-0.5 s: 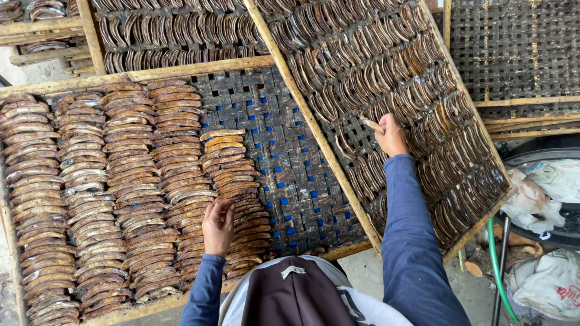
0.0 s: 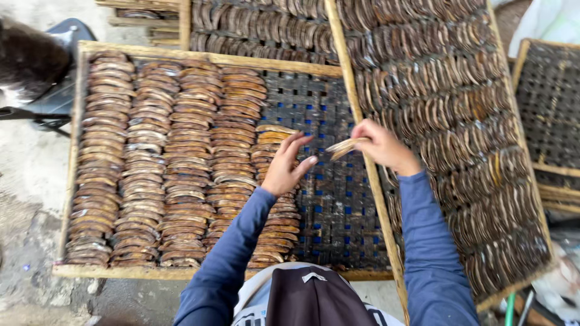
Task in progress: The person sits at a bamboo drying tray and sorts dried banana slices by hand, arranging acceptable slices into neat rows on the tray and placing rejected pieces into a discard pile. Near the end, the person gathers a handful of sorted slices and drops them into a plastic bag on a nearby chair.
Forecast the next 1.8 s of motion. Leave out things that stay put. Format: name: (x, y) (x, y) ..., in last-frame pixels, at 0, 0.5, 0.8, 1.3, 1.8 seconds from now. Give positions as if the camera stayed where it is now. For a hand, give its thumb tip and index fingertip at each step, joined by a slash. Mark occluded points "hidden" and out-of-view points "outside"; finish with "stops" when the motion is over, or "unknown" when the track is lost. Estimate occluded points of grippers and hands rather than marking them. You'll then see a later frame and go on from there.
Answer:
small bunch of dried banana slices: (343, 147) (279, 117) (281, 119) stops
left hand: (309, 159)/(306, 141) (272, 109)/(273, 102) (274, 111)/(276, 108) (254, 124)/(259, 114) (250, 208)/(251, 202)
right hand: (356, 144)/(357, 140) (283, 114)/(285, 106) (288, 116)/(290, 111) (318, 123)/(317, 121) (428, 245)/(436, 242)

